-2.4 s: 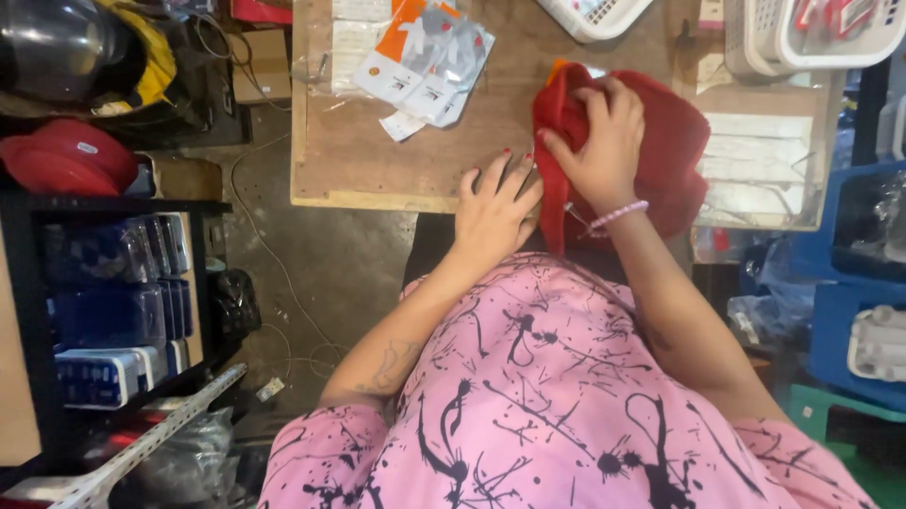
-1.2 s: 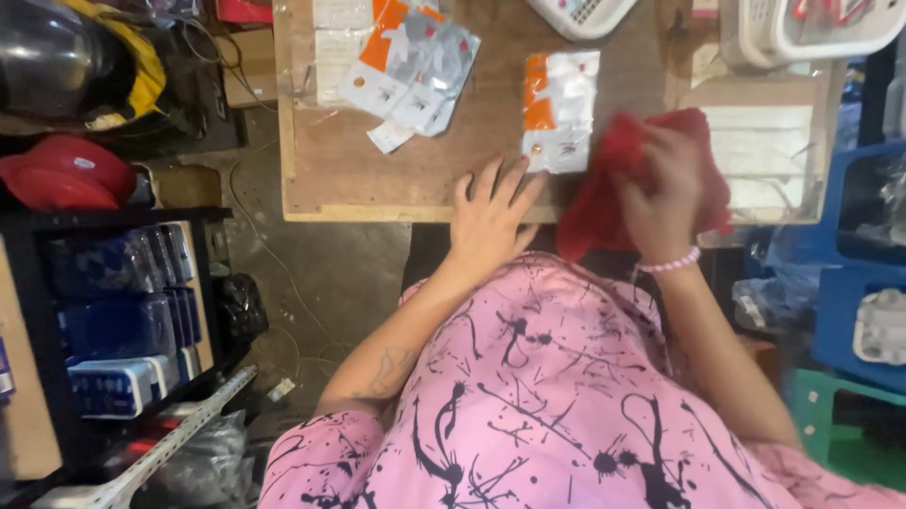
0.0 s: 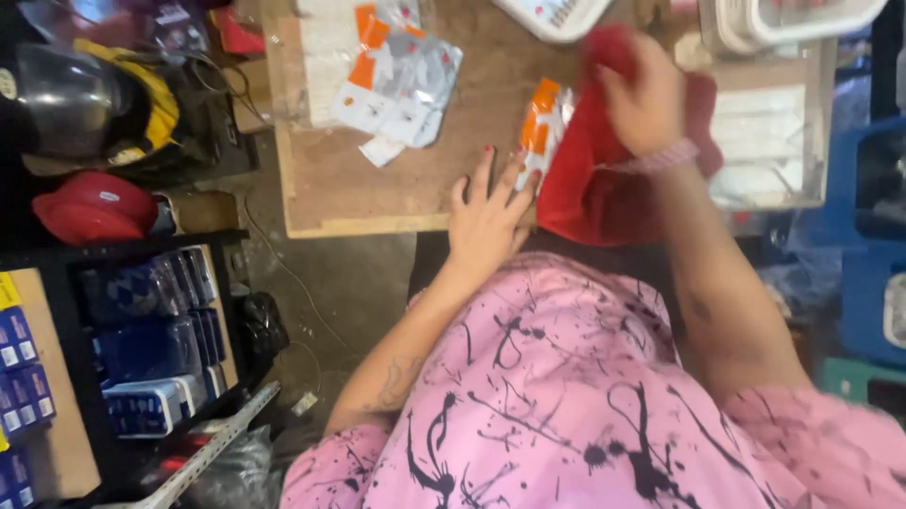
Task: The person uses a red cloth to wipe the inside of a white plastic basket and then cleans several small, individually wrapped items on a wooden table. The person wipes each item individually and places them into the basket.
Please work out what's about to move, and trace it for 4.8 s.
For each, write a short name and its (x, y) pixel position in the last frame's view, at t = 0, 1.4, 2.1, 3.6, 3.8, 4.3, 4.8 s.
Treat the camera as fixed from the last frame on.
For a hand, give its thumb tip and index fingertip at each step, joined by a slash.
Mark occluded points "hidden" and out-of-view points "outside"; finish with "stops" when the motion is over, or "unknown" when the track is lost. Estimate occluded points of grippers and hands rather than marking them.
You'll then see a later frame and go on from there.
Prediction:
red cloth: (612, 156) (693, 138) (625, 190) (615, 178) (612, 182) (565, 195) (492, 161)
orange and silver packet: (544, 130) (540, 165) (525, 170) outside stops
left hand: (531, 224)/(536, 171) (524, 197)/(510, 178) (533, 188)/(484, 131) outside (572, 12)/outside (453, 183)/(456, 117) (431, 145)/(425, 110)
right hand: (615, 71)/(622, 37) (712, 81)/(728, 60) (578, 174)/(584, 152) (583, 152)/(594, 135) (575, 158)/(585, 131) (546, 172)/(556, 151) (411, 135)/(405, 76)

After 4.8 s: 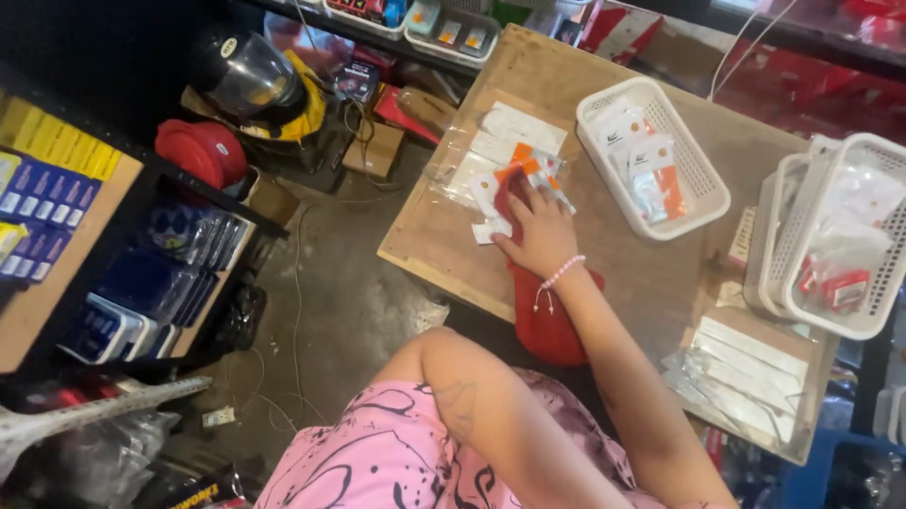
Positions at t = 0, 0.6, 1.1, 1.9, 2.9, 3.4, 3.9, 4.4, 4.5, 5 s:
red cloth: (546, 290) (604, 288) (653, 308) (661, 326) (646, 306) (673, 308) (761, 323) (639, 314) (655, 304) (682, 321)
orange and silver packet: (542, 187) (530, 212) (542, 223) (606, 257) (615, 239) (598, 286) (597, 261) (586, 265) (576, 272) (589, 260)
left hand: (538, 259)/(539, 234) (495, 197)/(473, 176) (521, 217)/(526, 193) (554, 354)/(571, 311) (551, 335)/(566, 318) (570, 345)/(571, 321) (553, 279)/(552, 248) (556, 337)/(560, 299) (561, 338)/(565, 295) (563, 340)/(565, 299)
right hand: (493, 242)/(508, 201) (664, 245)/(683, 245) (730, 320)/(724, 299) (571, 309)/(597, 270) (575, 283)/(568, 258) (715, 281)/(722, 262) (834, 342)/(831, 308) (575, 287)/(567, 265) (604, 271)/(600, 251) (627, 281)/(629, 286)

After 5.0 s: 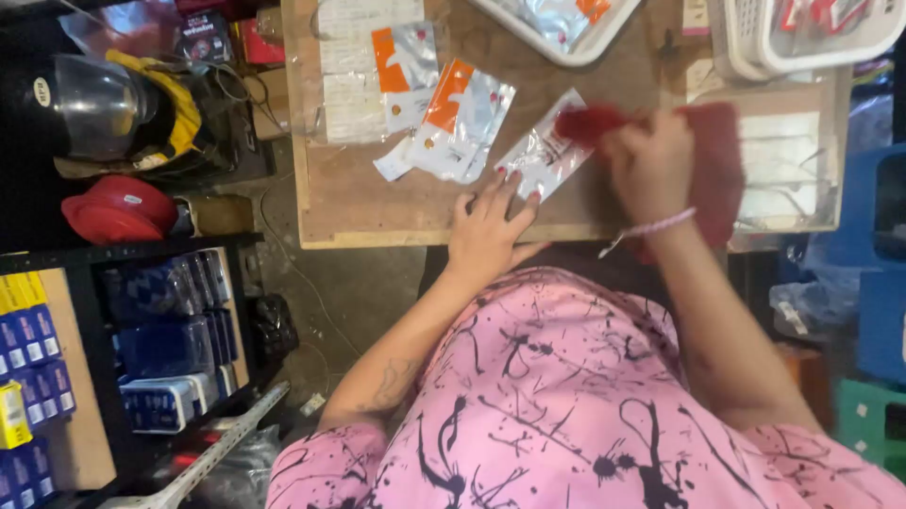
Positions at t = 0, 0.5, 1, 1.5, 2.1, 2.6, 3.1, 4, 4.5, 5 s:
red cloth: (679, 167) (672, 180) (650, 194) (628, 200) (633, 199) (647, 193) (658, 185) (637, 177) (638, 187) (682, 182)
orange and silver packet: (545, 147) (549, 157) (556, 153) (559, 148) (564, 139) (550, 161) (615, 120) (555, 31) stops
orange and silver packet: (462, 120) (462, 120) (462, 120) (462, 120) (462, 120) (462, 120) (452, 123) (441, 126) (430, 140) (543, 186)
left hand: (550, 244)/(536, 200) (550, 248)/(538, 206) (549, 248)/(537, 210) (547, 246)/(539, 208) (553, 243)/(542, 206) (547, 246)/(537, 209) (534, 75)/(517, 80) (419, 173)/(387, 140) (445, 149)/(441, 136) (513, 212)/(513, 184)
right hand: (604, 144)/(609, 149) (588, 165)/(585, 170) (563, 199)/(561, 197) (538, 206)/(545, 191) (566, 198)/(548, 198) (609, 154)/(601, 126) (644, 130)/(640, 109) (585, 156)/(617, 103) (602, 154)/(638, 103) (690, 152)/(723, 107)

